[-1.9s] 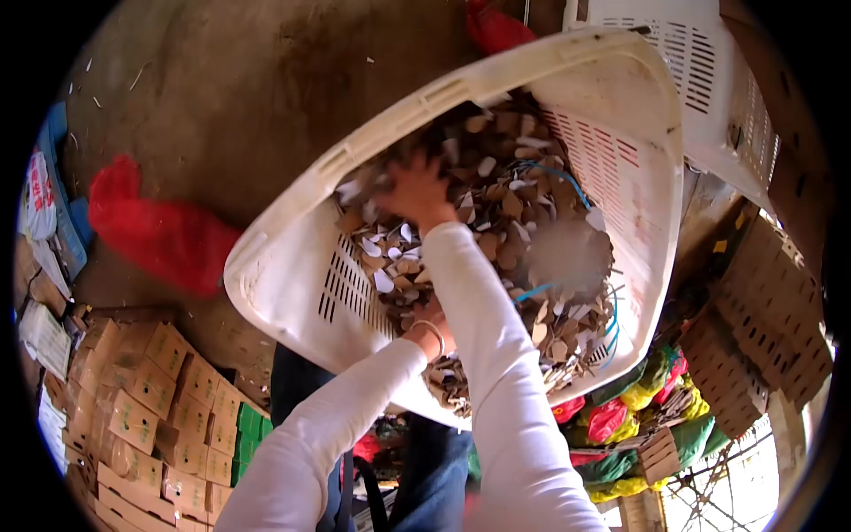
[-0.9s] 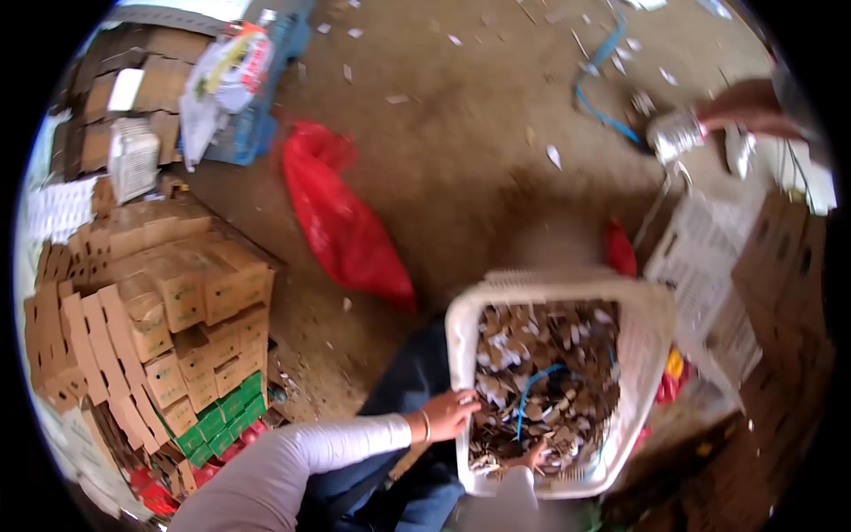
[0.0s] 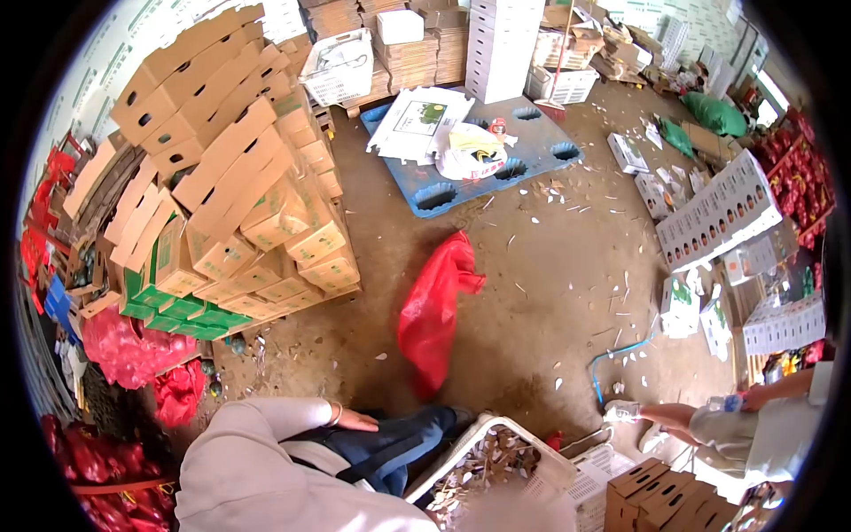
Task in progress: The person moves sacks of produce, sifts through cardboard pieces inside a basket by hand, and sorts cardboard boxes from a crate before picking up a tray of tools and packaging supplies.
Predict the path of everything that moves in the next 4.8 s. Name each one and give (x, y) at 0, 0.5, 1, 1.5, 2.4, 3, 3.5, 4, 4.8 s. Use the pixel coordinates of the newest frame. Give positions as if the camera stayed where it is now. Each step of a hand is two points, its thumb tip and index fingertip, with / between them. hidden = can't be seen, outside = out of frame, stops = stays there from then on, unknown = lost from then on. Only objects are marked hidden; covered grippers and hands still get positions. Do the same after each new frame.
left hand: (378, 429)/(379, 425) (345, 378)/(334, 385) (394, 243)/(387, 247) (563, 184)/(554, 181) (586, 121)/(582, 121) (607, 97)/(605, 98) (594, 30)/(592, 31) (592, 21)/(588, 21) (585, 6)/(577, 3)
right hand: (488, 483)/(488, 484) (483, 512)/(480, 515) (561, 389)/(558, 395) (587, 367)/(584, 374) (674, 184)/(674, 184) (671, 127)/(671, 128) (620, 55)/(619, 56) (604, 28)/(602, 30) (589, 15)/(586, 17)

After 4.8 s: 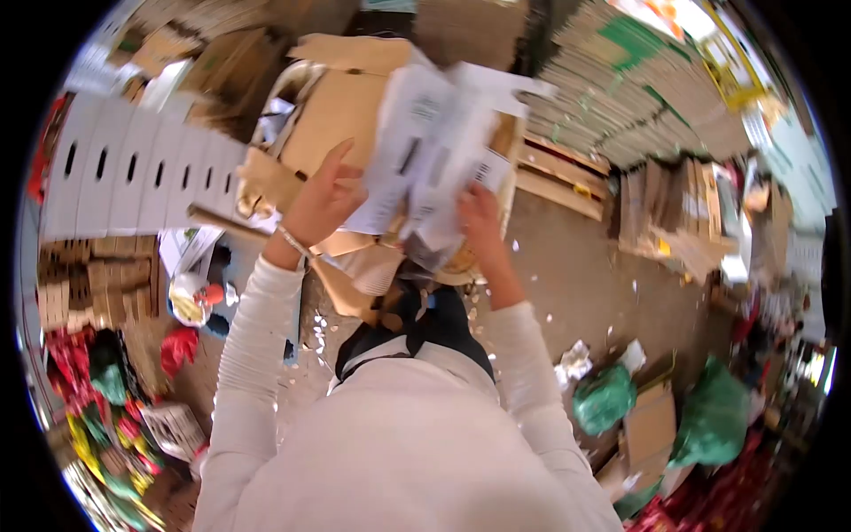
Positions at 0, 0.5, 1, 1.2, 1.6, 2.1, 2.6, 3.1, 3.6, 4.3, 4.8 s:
flattened brown box with white flap: (352, 126) (317, 106) (318, 121) (295, 121) (255, 69) (294, 80) (311, 109) (221, 37) (234, 31) (275, 149) (343, 183)
crumpled white printed fruit box: (459, 153) (503, 216) (494, 203) (481, 207) (431, 145) (429, 127) (437, 184) (396, 91) (396, 91) (421, 204) (419, 242)
folded cardboard with orange fruit print: hidden hidden hidden hidden (418, 209) (418, 209) (433, 186) (455, 155) (473, 150) (530, 137) (571, 130)
left hand: (362, 192)/(349, 147) (312, 117)/(308, 106) (329, 126)/(324, 112) (320, 123)/(317, 108) (303, 86)/(301, 71) (352, 78)/(338, 52) (369, 98)/(366, 70) (280, 53)/(274, 35) (299, 45)/(298, 26) (397, 156)/(388, 131) (563, 120)/(573, 92)
right hand: (463, 198)/(474, 185) (344, 187)/(356, 153) (462, 234)/(492, 220) (454, 249)/(470, 238) (376, 192)/(402, 171) (394, 178)/(402, 162) (421, 203)/(426, 209) (398, 162)/(416, 160) (394, 164)/(422, 157) (391, 254)/(395, 241) (567, 308)/(568, 314)

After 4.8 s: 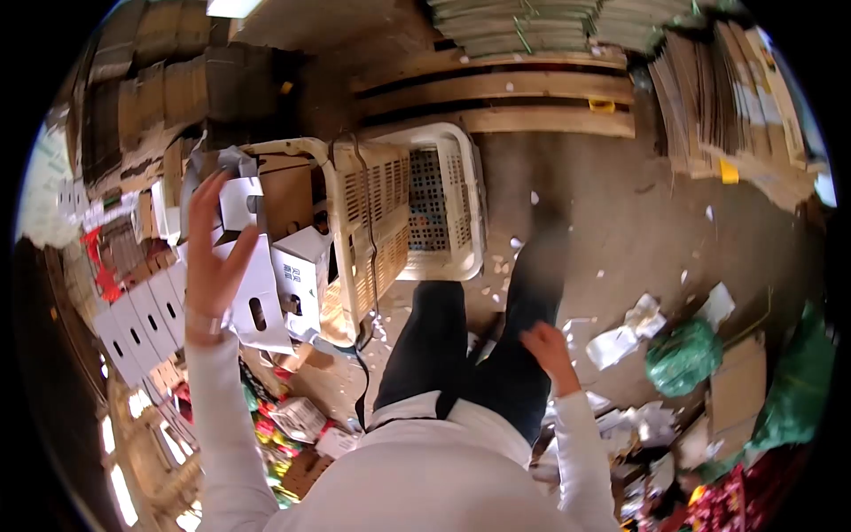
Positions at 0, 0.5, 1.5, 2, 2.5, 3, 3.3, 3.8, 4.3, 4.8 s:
flattened brown box with white flap: (250, 286) (247, 280) (247, 280) (202, 290) (206, 300) (198, 255) (198, 255) (198, 255) (198, 255) hidden
beige plastic crate: (332, 233) (332, 233) (313, 199) (339, 201) (331, 181) (332, 204) stops
folded cardboard with orange fruit print: (286, 199) (280, 186) (305, 194) (239, 238) (258, 243) (311, 199) (306, 197) (306, 197) hidden hidden
left hand: (246, 224)/(225, 177) (302, 217)/(298, 203) (280, 174)/(270, 186) (189, 223)/(192, 235) (205, 238)/(207, 251) (269, 178)/(255, 189) (259, 158)/(240, 167) (263, 153)/(244, 140) (251, 132)/(255, 120) outside
right hand: (522, 338)/(528, 344) (611, 306)/(610, 309) (283, 156)/(286, 139) (285, 144)/(289, 131) (293, 156)/(294, 143) (420, 86)/(433, 75) (444, 93)/(462, 83) (474, 93)/(482, 86) (501, 75)/(503, 78) (671, 247)/(671, 249)

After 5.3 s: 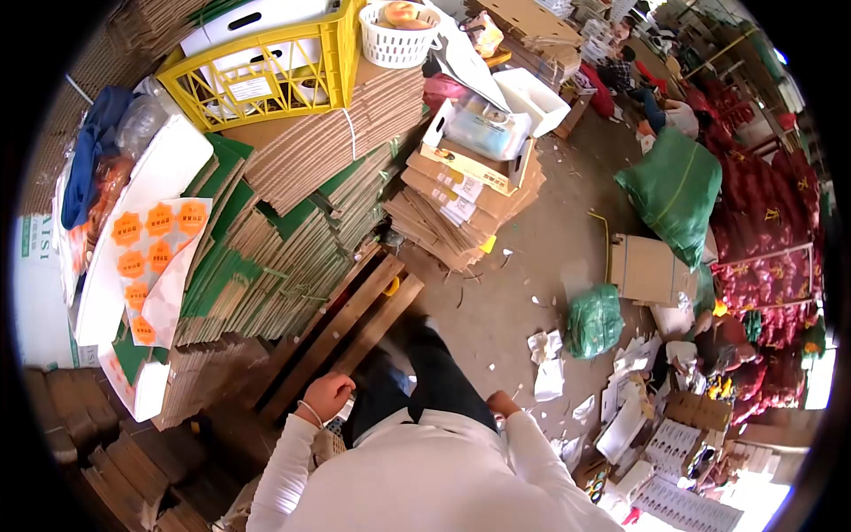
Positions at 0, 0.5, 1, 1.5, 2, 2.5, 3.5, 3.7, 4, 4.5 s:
white foam tray: (532, 100) (532, 100) (532, 100) (532, 100) (532, 100) (532, 100) (541, 99) (567, 103) (583, 110) (588, 130)
left hand: (349, 388)/(351, 387) (433, 351)/(429, 351) (535, 309)/(529, 309) (570, 213)/(565, 214) (588, 163)/(583, 165) (594, 142)/(589, 145) (540, 107)/(531, 109) (565, 107)/(555, 108) (579, 114)/(571, 115) (526, 101)/(514, 104)
right hand: (484, 404)/(486, 404) (509, 396)/(506, 400) (576, 360)/(576, 361) (606, 300)/(606, 300) (636, 240)/(634, 240) (637, 160)/(638, 161) (574, 111)/(568, 110) (601, 120)/(596, 120) (617, 128)/(614, 130) (621, 134)/(618, 135)

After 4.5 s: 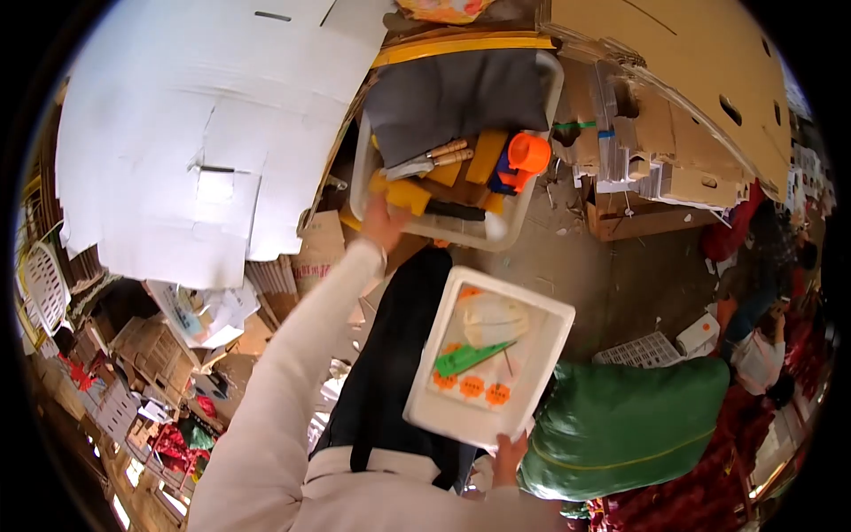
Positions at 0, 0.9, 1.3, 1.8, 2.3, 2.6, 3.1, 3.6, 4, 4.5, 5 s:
white foam tray: (488, 359) (490, 361) (492, 363) (492, 368) (492, 371) (491, 371) (491, 368) (495, 359) (468, 231) (441, 182) (441, 182)
dark gray cloth: (455, 96) (463, 98) (430, 98) stops
small brown cardboard divider: (459, 186) (459, 186) (469, 187) (488, 176) (477, 142) (476, 147) (452, 188) (450, 193) hidden hidden hidden
flat white cardboard sheets: (206, 133) (206, 133) (206, 133) (206, 133) (206, 133) (206, 133) (206, 133) (206, 133) (206, 133) (178, 97) (94, 214)
left hand: (410, 212)/(390, 194) (385, 96)/(395, 89) (454, 197)/(459, 191) (458, 175)/(452, 164) (446, 138)/(441, 130) (448, 145)/(440, 138) (421, 201)/(429, 192) (455, 367)/(445, 346) (381, 261)/(374, 232) (70, 204)/(46, 200) (57, 365)/(56, 347)
right hand: (501, 436)/(514, 419) (489, 436)/(498, 423) (487, 436)/(494, 427) (484, 438)/(491, 428) (481, 441)/(488, 432) (481, 441)/(488, 431) (482, 442)/(490, 431) (489, 443)/(504, 428) (476, 357)/(494, 335) (511, 384)/(514, 369) (544, 384)/(546, 380)

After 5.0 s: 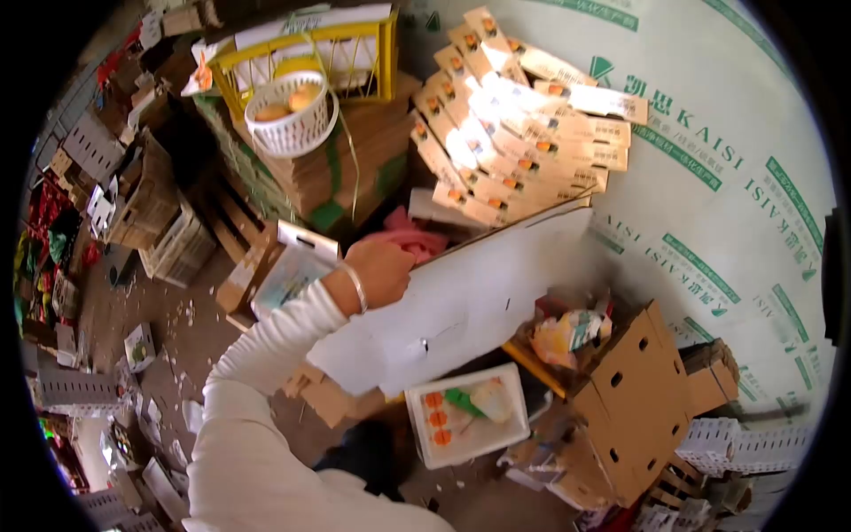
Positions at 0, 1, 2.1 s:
flat white cardboard sheets: (452, 299) (479, 326) outside
left hand: (395, 303)/(396, 293) (347, 309)/(351, 275) outside
right hand: (446, 529)/(446, 528) (451, 520)/(456, 514) outside

